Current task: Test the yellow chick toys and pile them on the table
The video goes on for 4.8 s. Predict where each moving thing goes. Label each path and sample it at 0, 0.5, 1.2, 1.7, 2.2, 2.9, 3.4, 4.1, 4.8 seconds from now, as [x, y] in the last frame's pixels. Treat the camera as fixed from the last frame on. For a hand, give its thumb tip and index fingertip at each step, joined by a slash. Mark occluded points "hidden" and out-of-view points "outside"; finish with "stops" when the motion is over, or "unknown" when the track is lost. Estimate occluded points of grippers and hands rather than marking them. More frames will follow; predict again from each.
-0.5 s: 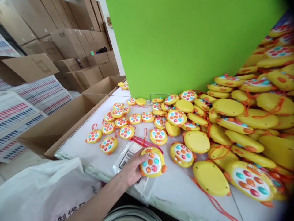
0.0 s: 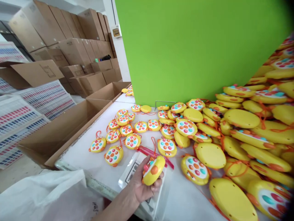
yellow chick toy: [153, 170] [144, 176] [148, 182] [144, 176] [150, 172] [162, 184] [161, 193] [153, 191] [153, 182]
small knife with wooden handle: hidden [169, 181] [169, 180] [171, 179] [181, 186] hidden hidden [194, 197] [194, 197]
left hand: [150, 155]/[161, 169] [142, 159]/[149, 166] [146, 165]/[152, 171] [141, 162]/[153, 172] [145, 160]/[155, 172] [149, 180]/[149, 160] [156, 199]/[163, 182] [149, 179]/[155, 173] [151, 188]/[150, 165]

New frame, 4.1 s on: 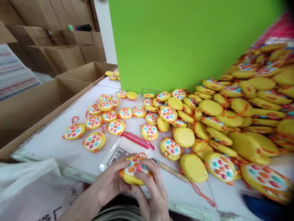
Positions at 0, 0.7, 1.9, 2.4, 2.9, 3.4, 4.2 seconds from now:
yellow chick toy: [136, 170] [137, 162] [104, 167] [50, 138] [106, 153] [125, 160] [118, 161]
left hand: [133, 160]/[139, 154] [134, 167]/[134, 148] [109, 177]/[106, 147] [61, 136]/[52, 129] [113, 165]/[107, 132] [125, 169]/[120, 145] [113, 157]/[115, 147]
right hand: [139, 184]/[138, 173] [140, 170]/[148, 152] unknown

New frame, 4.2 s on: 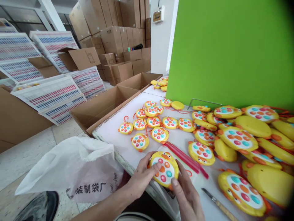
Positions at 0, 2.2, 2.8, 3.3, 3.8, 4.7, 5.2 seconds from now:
yellow chick toy: [164, 169] [148, 161] [153, 184] [124, 156] [142, 172] [141, 169] [117, 142]
left hand: [161, 163]/[159, 154] [149, 154]/[156, 150] [147, 164]/[150, 165] [103, 146]/[108, 145] unknown
right hand: [174, 174]/[175, 161] [160, 185]/[171, 163] [149, 192]/[156, 164] [123, 167]/[122, 145] [152, 162]/[145, 161] [155, 173]/[155, 161] [156, 179]/[154, 168]

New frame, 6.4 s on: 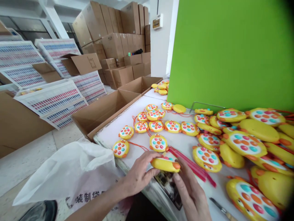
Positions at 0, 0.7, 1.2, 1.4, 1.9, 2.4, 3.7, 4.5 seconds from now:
yellow chick toy: [121, 149] [121, 149] [121, 149] [121, 149] [123, 146] [129, 133] [131, 129] [131, 129]
yellow chick toy: [165, 165] [164, 170] [163, 170] [157, 169] [139, 141] [142, 129] [141, 123] [141, 123]
yellow chick toy: [158, 143] [158, 143] [158, 143] [158, 143] [158, 143] [152, 129] [152, 123] hidden
yellow chick toy: [173, 126] [173, 126] [173, 126] [173, 126] [173, 126] [173, 126] [164, 137] [158, 133]
left hand: [159, 170]/[163, 157] [158, 161]/[160, 157] [169, 183]/[162, 154] [161, 183]/[156, 155] [135, 149]/[130, 134] [144, 135]/[138, 124] [157, 126]/[158, 125] [158, 130]/[153, 121]
right hand: [176, 174]/[177, 159] [166, 178]/[176, 158] [171, 175]/[170, 162] [164, 176]/[164, 161] [166, 144]/[163, 140] [161, 132]/[159, 131] [173, 132]/[173, 131] unknown

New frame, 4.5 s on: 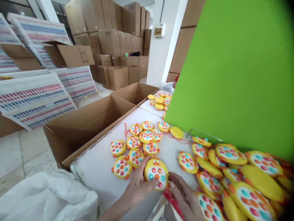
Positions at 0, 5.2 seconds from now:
yellow chick toy: [156, 174] [153, 166]
yellow chick toy: [176, 132] outside
left hand: [158, 179]/[151, 156] outside

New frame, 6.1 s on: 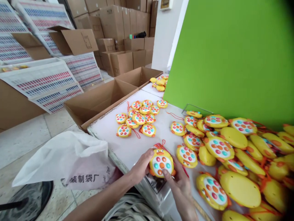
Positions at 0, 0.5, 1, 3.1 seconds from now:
yellow chick toy: [162, 163] [138, 139] [135, 143] [135, 143]
clear zip bags with red strip: [157, 181] [157, 181] [159, 175] [166, 187]
left hand: [154, 151]/[161, 151] [137, 138]/[133, 131] [150, 166]/[148, 151] [159, 174]/[163, 161]
right hand: [165, 167]/[170, 154] [171, 171]/[174, 162] unknown

